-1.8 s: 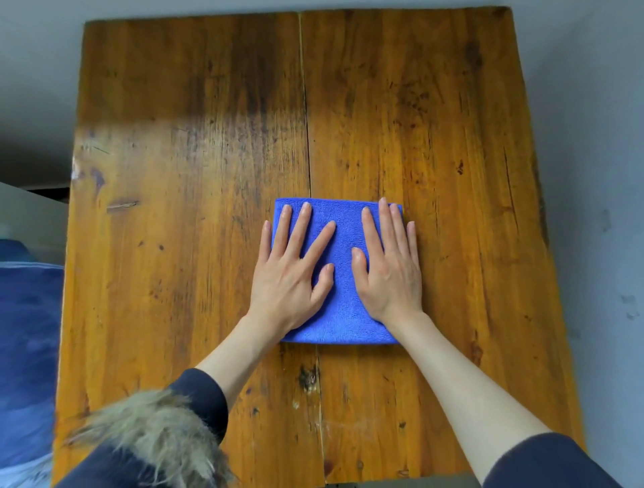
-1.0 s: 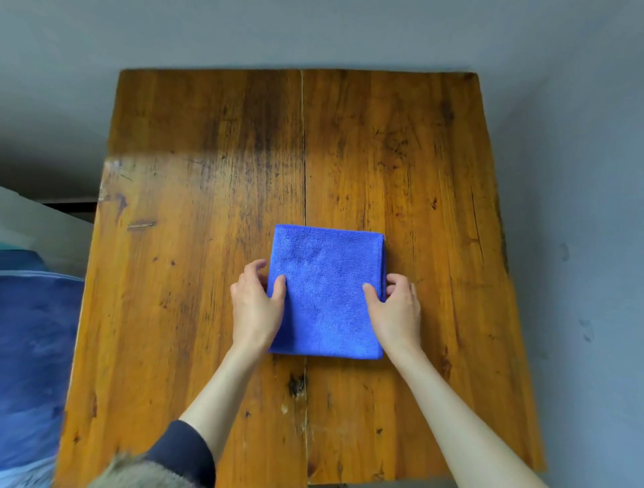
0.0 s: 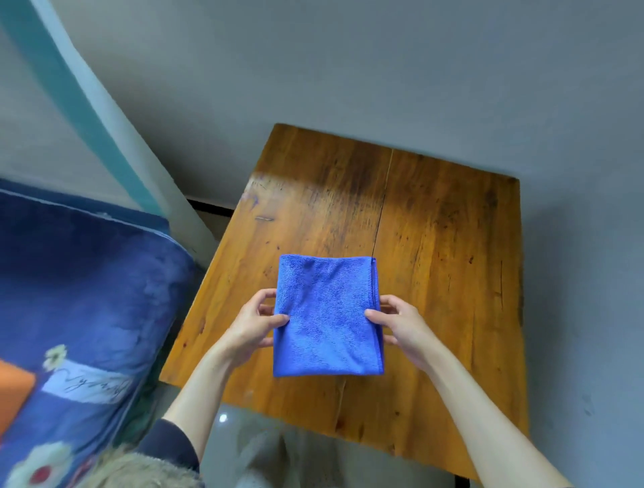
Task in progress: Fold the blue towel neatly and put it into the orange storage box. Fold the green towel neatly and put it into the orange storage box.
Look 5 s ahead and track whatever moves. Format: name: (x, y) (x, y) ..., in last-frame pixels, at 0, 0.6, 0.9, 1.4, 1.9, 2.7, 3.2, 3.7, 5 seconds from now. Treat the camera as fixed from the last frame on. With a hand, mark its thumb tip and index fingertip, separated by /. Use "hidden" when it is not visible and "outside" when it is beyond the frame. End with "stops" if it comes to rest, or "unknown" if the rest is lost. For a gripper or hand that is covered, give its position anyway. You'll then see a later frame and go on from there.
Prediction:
blue towel: (328, 316) outside outside outside outside outside outside outside hidden
left hand: (288, 316)/(288, 295) outside outside outside outside outside outside outside unknown
right hand: (364, 311)/(364, 303) (9, 354)/outside outside outside outside outside outside outside unknown

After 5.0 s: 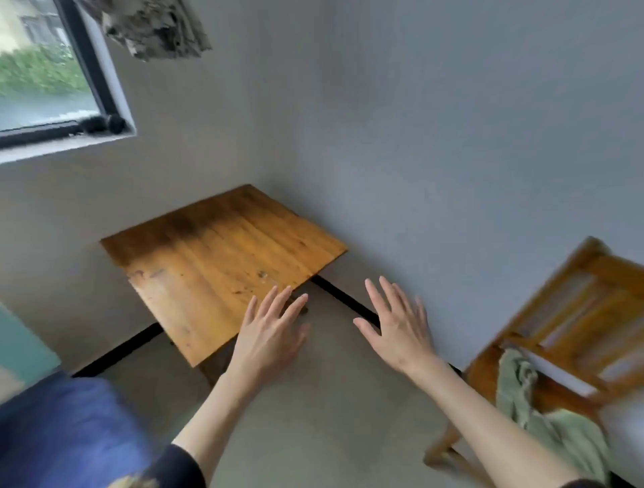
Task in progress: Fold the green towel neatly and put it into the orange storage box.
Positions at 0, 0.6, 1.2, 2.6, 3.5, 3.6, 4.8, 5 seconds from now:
green striped towel: (548, 426) (548, 426) (548, 426) (565, 421) outside outside (350, 239) (318, 231)
left hand: (305, 325)/(301, 303) (556, 401)/(546, 383) (529, 410)/(545, 400) (545, 420)/(539, 422) outside (640, 270)/outside (290, 184)/(278, 188) (250, 189)/(245, 189)
right hand: (359, 315)/(368, 276) (623, 422)/(641, 400) (601, 425)/(611, 415) (543, 442)/(547, 446) outside outside (388, 179)/(394, 191) (359, 176)/(356, 176)

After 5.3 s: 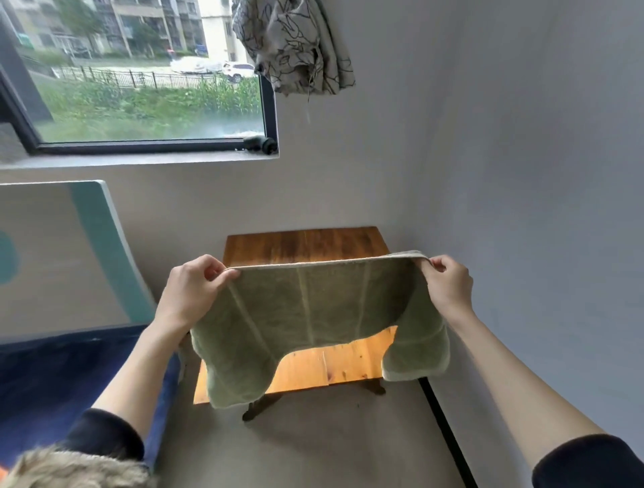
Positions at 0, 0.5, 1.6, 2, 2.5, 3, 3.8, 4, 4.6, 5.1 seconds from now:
green striped towel: (320, 307) (320, 289) (308, 276) (305, 287) (305, 288) (304, 290) (304, 290) (304, 290) (331, 284) (326, 279)
left hand: (236, 270)/(227, 275) (246, 256)/(244, 261) (254, 256)/(257, 255) (240, 284)/(239, 275) (238, 269)/(233, 270) (248, 269)/(243, 262) (312, 285)/(312, 276) (335, 281)/(333, 275) (348, 287)/(344, 278) (349, 285)/(346, 278)
right hand: (417, 254)/(421, 266) (388, 244)/(394, 256) (341, 241)/(346, 239) (282, 280)/(288, 270) (280, 290)/(289, 279) (281, 289)/(289, 280) (347, 274)/(346, 274) (382, 283)/(391, 285) (398, 265)/(407, 266) (384, 260)/(385, 258)

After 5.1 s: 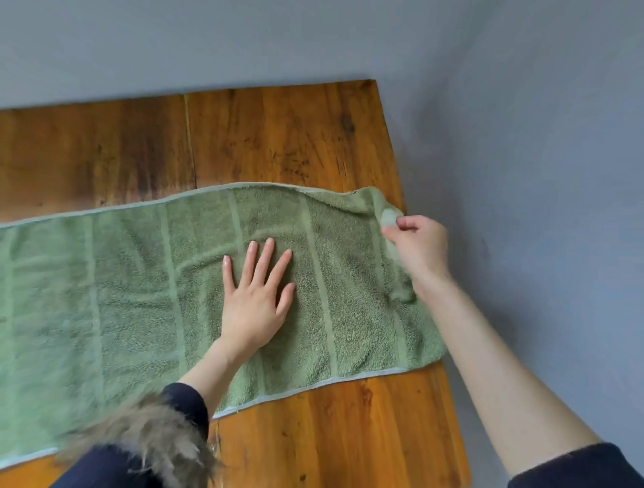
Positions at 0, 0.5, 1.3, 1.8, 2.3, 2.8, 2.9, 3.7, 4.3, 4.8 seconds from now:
green striped towel: (221, 300) (204, 304) (169, 321) (87, 323) (106, 325) (154, 329) (174, 336) (248, 393) (229, 422) (240, 390)
left hand: (291, 284)/(287, 252) (264, 266)/(261, 255) (143, 198)/(153, 194) outside (1, 336)/outside (98, 331)/(88, 281) (112, 329)/(127, 277) (143, 328)/(152, 301) (86, 366)/(84, 371) (110, 297)/(112, 297)
right hand: (384, 226)/(385, 226) (325, 299)/(326, 284) (210, 339)/(224, 343) outside (114, 296)/(127, 252) (201, 336)/(225, 309) (228, 353)/(255, 340) (309, 306)/(311, 276) (305, 319)/(312, 314) (304, 267)/(310, 261)

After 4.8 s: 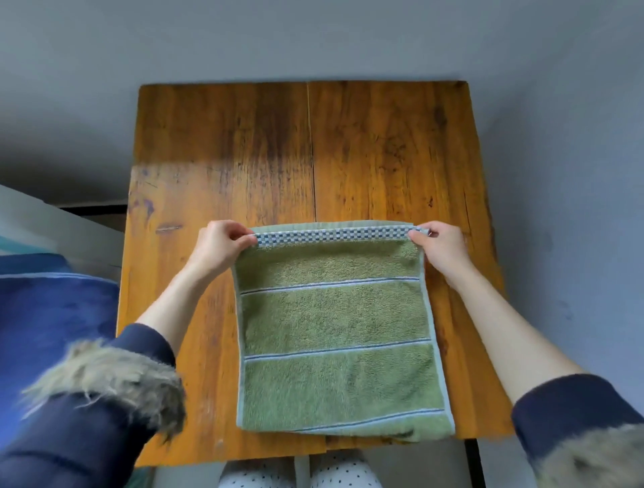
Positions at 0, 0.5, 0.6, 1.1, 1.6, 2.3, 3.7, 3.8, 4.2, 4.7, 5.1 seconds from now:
green striped towel: (339, 327) (339, 326) (339, 326) (335, 323) (308, 211) (199, 166) (286, 302) (287, 310) (283, 292) (291, 266) (288, 267)
left hand: (258, 234)/(255, 236) (260, 233)/(254, 234) (261, 234)/(255, 234) (240, 226)/(236, 231) (125, 117)/(116, 105) outside (185, 380)/(186, 385) (186, 385)/(187, 390) (176, 291)/(180, 294) (198, 215)/(201, 218) (220, 239)/(223, 215)
right hand: (408, 229)/(409, 227) (400, 226)/(399, 226) (399, 226)/(398, 226) (411, 223)/(412, 225) (496, 117)/(501, 108) outside (404, 375)/(394, 374) (405, 384)/(397, 383) (388, 278)/(384, 275) (373, 207)/(371, 203) (331, 237)/(339, 213)

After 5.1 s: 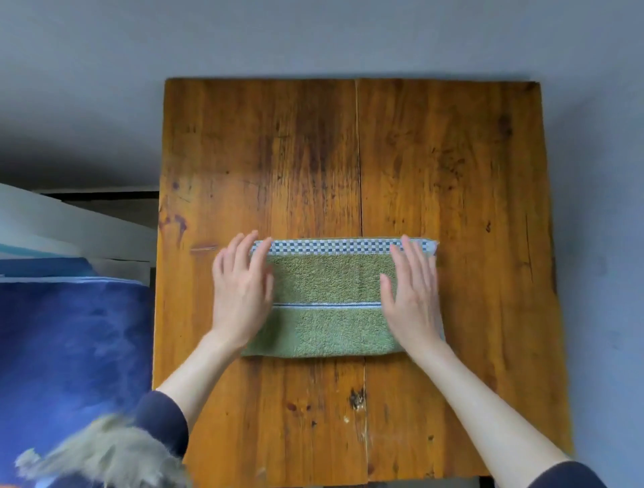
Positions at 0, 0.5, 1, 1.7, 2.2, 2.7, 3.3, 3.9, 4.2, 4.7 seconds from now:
green striped towel: (334, 298) (334, 298) (334, 298) (334, 298) (334, 307) (313, 304) (360, 336) (376, 317) stops
left hand: (263, 269)/(265, 241) (290, 276)/(284, 245) (255, 282)/(252, 256) (234, 291)/(224, 268) (248, 278)/(238, 282) (224, 274)/(230, 273) (346, 305)/(346, 294) (407, 316)/(401, 299) (401, 321)/(410, 305) (371, 327)/(364, 292)
right hand: (385, 272)/(393, 243) (373, 273)/(388, 241) (352, 290)/(367, 255) (302, 313)/(313, 278) (299, 313)/(315, 279) (307, 295)/(324, 262) (383, 334)/(381, 306) (409, 369)/(397, 346) (415, 350)/(399, 337) (408, 328)/(416, 348)

